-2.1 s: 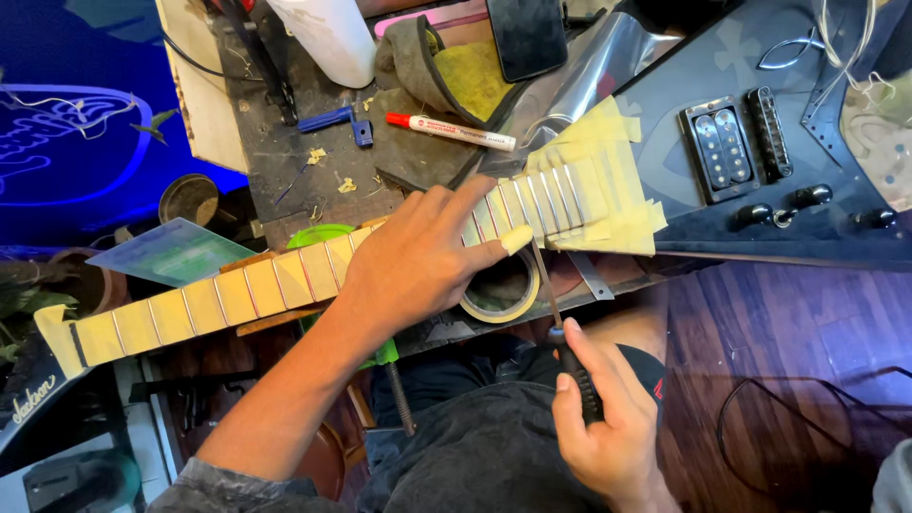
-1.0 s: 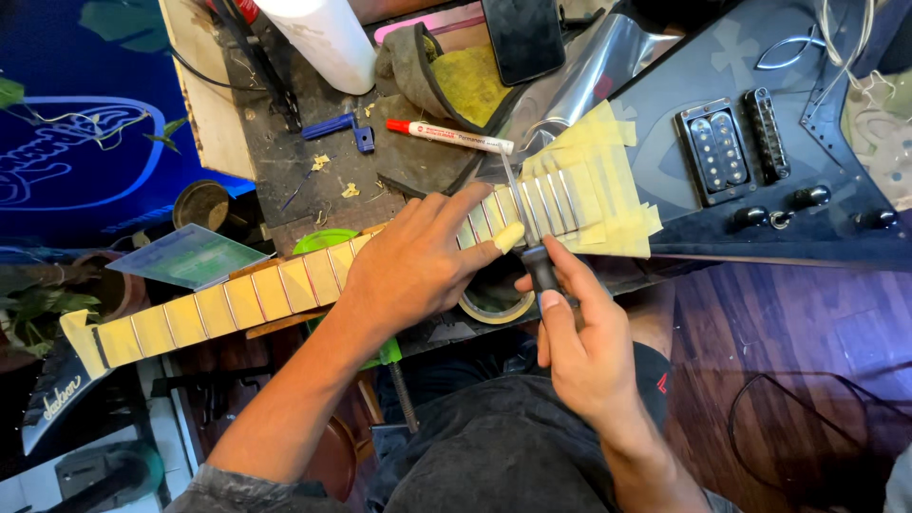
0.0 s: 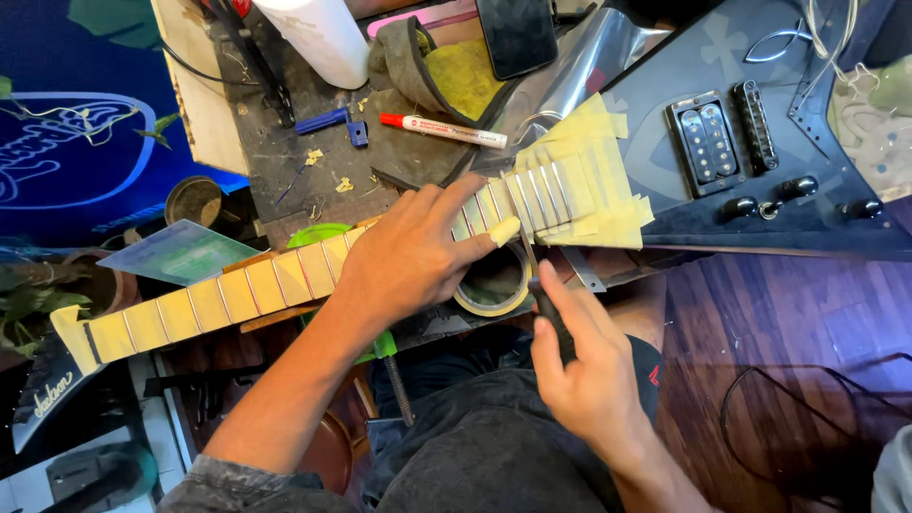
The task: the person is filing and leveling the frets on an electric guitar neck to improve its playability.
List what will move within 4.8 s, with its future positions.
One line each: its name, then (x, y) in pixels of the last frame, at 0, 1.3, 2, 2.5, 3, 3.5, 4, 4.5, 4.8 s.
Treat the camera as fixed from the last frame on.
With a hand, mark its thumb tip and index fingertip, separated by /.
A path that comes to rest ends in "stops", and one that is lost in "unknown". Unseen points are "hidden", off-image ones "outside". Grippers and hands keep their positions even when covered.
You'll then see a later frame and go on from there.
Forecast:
fret file with black and blue handle: (536, 281) (539, 257) (538, 262) (543, 305) (531, 252) (542, 273) (546, 285) (535, 275) (541, 305)
right hand: (543, 321)/(546, 265) (554, 303)/(553, 248) (552, 300)/(550, 247) (550, 339)/(551, 289) (534, 305)/(537, 250) (561, 312)/(552, 259) (561, 326)/(558, 273) (545, 316)/(551, 261) (549, 345)/(560, 294)

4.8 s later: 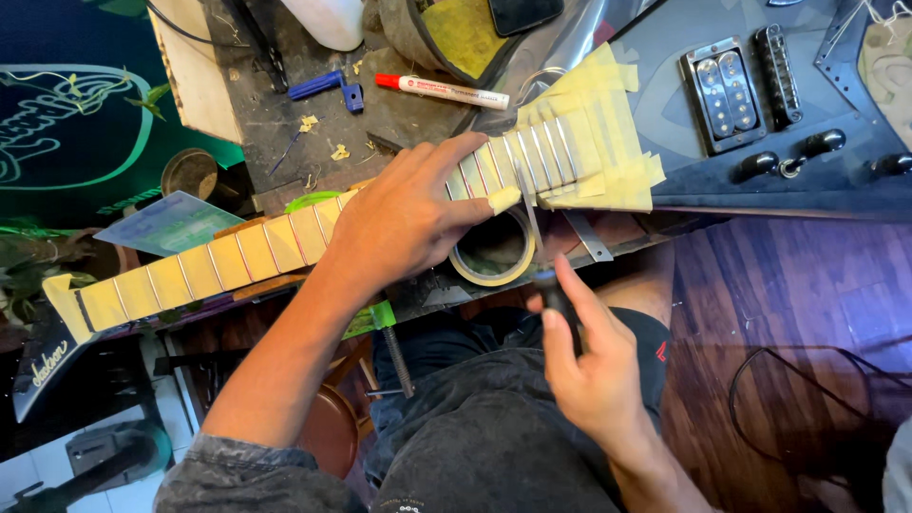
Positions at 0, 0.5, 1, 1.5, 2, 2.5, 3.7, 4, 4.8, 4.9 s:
fret file with black and blue handle: (544, 274) (541, 271) (546, 250) (552, 294) (547, 278) (554, 271) (523, 207) (533, 262) (531, 224) (542, 259)
left hand: (465, 219)/(483, 211) (463, 218)/(490, 208) (463, 219)/(488, 210) (464, 216)/(488, 205) (472, 212)/(487, 204) (483, 212)/(485, 201) (479, 206)/(484, 194) (478, 208)/(483, 200) (469, 211)/(495, 196) (462, 214)/(496, 192)
right hand: (552, 314)/(564, 261) (547, 312)/(551, 258) (552, 293)/(559, 235) (556, 334)/(561, 286) (553, 316)/(554, 266) (564, 312)/(560, 257) (531, 258)/(538, 195) (539, 306)/(545, 251) (539, 269)/(546, 210) (551, 303)/(555, 245)

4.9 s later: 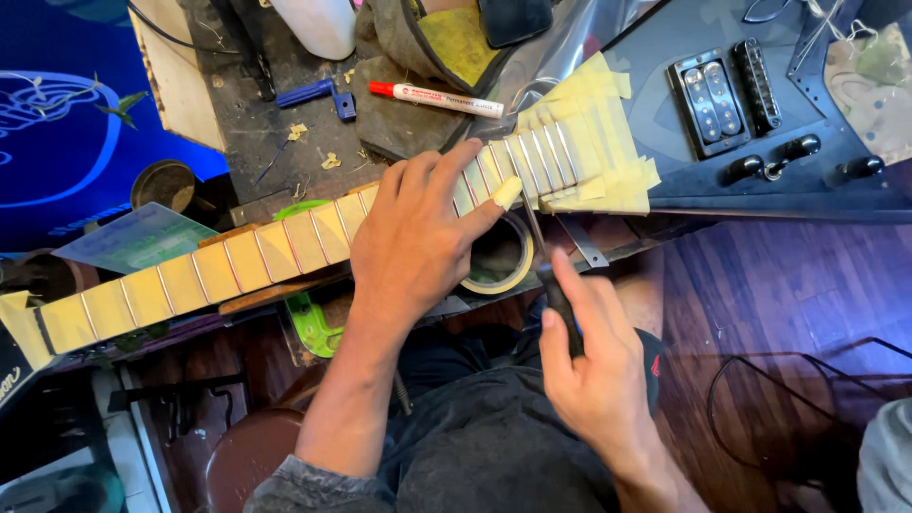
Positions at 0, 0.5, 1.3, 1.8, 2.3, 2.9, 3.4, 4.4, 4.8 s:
fret file with black and blue handle: (544, 266) (551, 283) (544, 270) (554, 284) (548, 271) (526, 212) (537, 237) (551, 288) (551, 291)
left hand: (459, 224)/(495, 202) (460, 221)/(499, 192) (465, 219)/(501, 194) (466, 217)/(500, 190) (468, 218)/(494, 192) (477, 219)/(485, 198) (472, 214)/(485, 192) (472, 211)/(505, 200) (462, 220)/(489, 208)
right hand: (555, 312)/(558, 252) (559, 332)/(566, 275) (545, 325)/(548, 264) (555, 341)/(557, 285) (549, 325)/(558, 264) (532, 270)/(528, 208) (541, 295)/(541, 235) (547, 341)/(555, 288) (553, 343)/(551, 298)

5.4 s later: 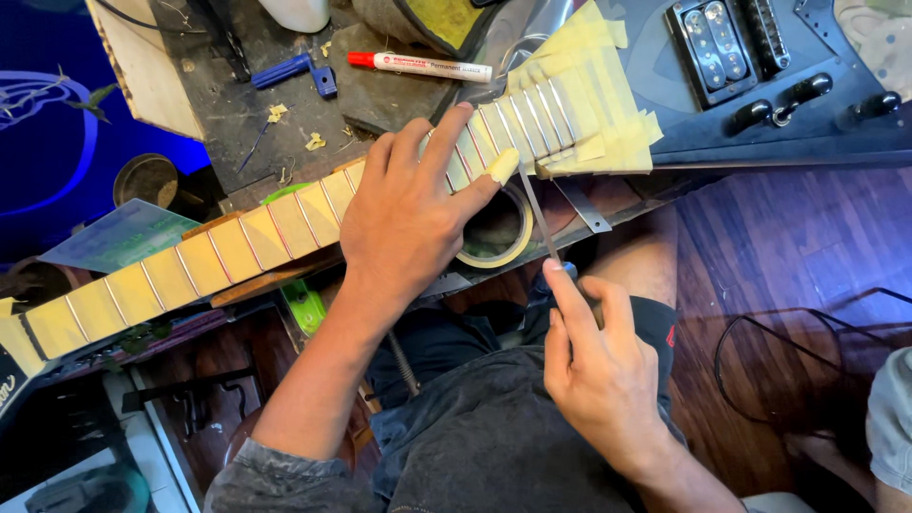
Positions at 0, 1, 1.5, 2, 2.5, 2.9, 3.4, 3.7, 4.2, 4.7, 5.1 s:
fret file with black and blue handle: (556, 262) (543, 242) (531, 207) (534, 206) (537, 227) (544, 230) (549, 249) (544, 237) (549, 255) (549, 243) (537, 220)
left hand: (446, 192)/(478, 182) (451, 183)/(490, 175) (463, 185)/(499, 166) (459, 178)/(491, 159) (462, 196)/(478, 186) (462, 196)/(487, 181) (464, 193)/(483, 193) (467, 191)/(488, 183) (463, 182)/(484, 178) (454, 200)/(485, 169) (460, 186)/(481, 170)
right hand: (560, 316)/(552, 265) (546, 298)/(540, 245) (538, 273)/(530, 211) (542, 266)/(538, 196) (541, 274)/(547, 209) (548, 277)/(553, 215) (557, 298)/(559, 245) (549, 283)/(556, 223) (554, 303)/(561, 243) (561, 289)/(560, 230) (549, 268)/(551, 203)

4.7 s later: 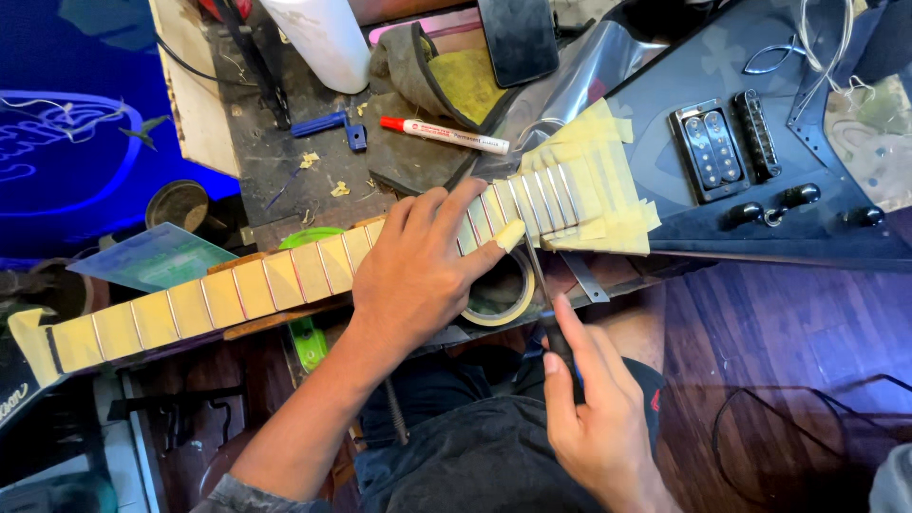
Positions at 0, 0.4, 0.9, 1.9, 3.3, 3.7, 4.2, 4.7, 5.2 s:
fret file with black and blue handle: (549, 312) (539, 289) (538, 306) (569, 281) (545, 304) (537, 262) (545, 304) (528, 246) (528, 265)
left hand: (463, 261)/(495, 236) (469, 249)/(491, 238) (472, 260)/(488, 249) (478, 249)/(496, 245) (468, 252)/(496, 251) (476, 253)/(506, 247) (467, 252)/(490, 254) (465, 262)/(504, 234) (474, 256)/(494, 246)
right hand: (556, 358)/(560, 301) (547, 337)/(553, 275) (544, 353)/(547, 291) (580, 327)/(585, 267) (556, 352)/(558, 290) (547, 306)/(549, 250) (560, 351)/(559, 293) (543, 290)/(541, 232) (543, 312)/(545, 261)

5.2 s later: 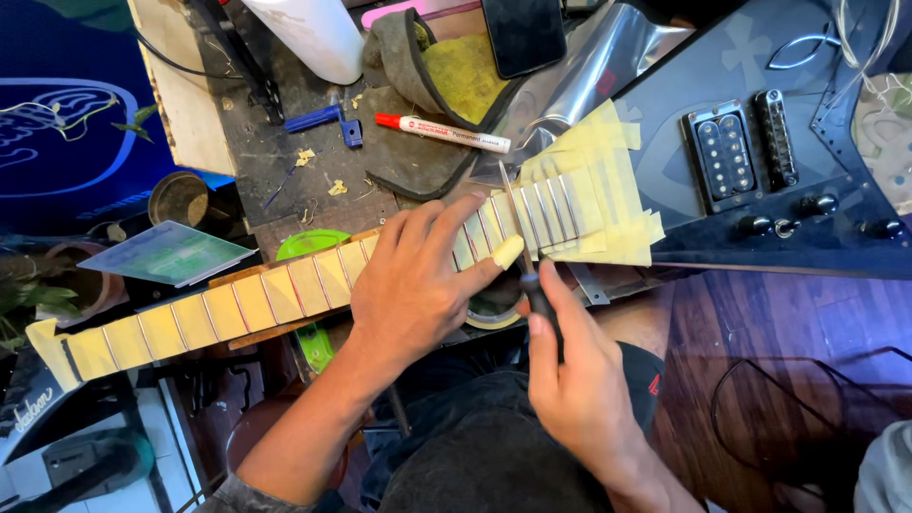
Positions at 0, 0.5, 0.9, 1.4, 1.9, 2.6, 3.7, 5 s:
fret file with black and blue handle: (529, 274) (529, 279) (548, 339) (565, 339) (531, 276) (553, 344) (525, 259) (547, 345)
left hand: (474, 265)/(494, 256) (492, 273)/(494, 276) (479, 268)/(494, 269) (468, 269)/(493, 267) (471, 273)/(501, 257) (470, 270)/(489, 261) (464, 270)/(493, 262) (471, 267)/(500, 260)
right hand: (542, 322)/(546, 269) (539, 327)/(546, 274) (557, 384)/(567, 330) (586, 389)/(585, 331) (551, 320)/(543, 265) (573, 391)/(572, 333) (541, 303)/(539, 246) (566, 388)/(562, 334)

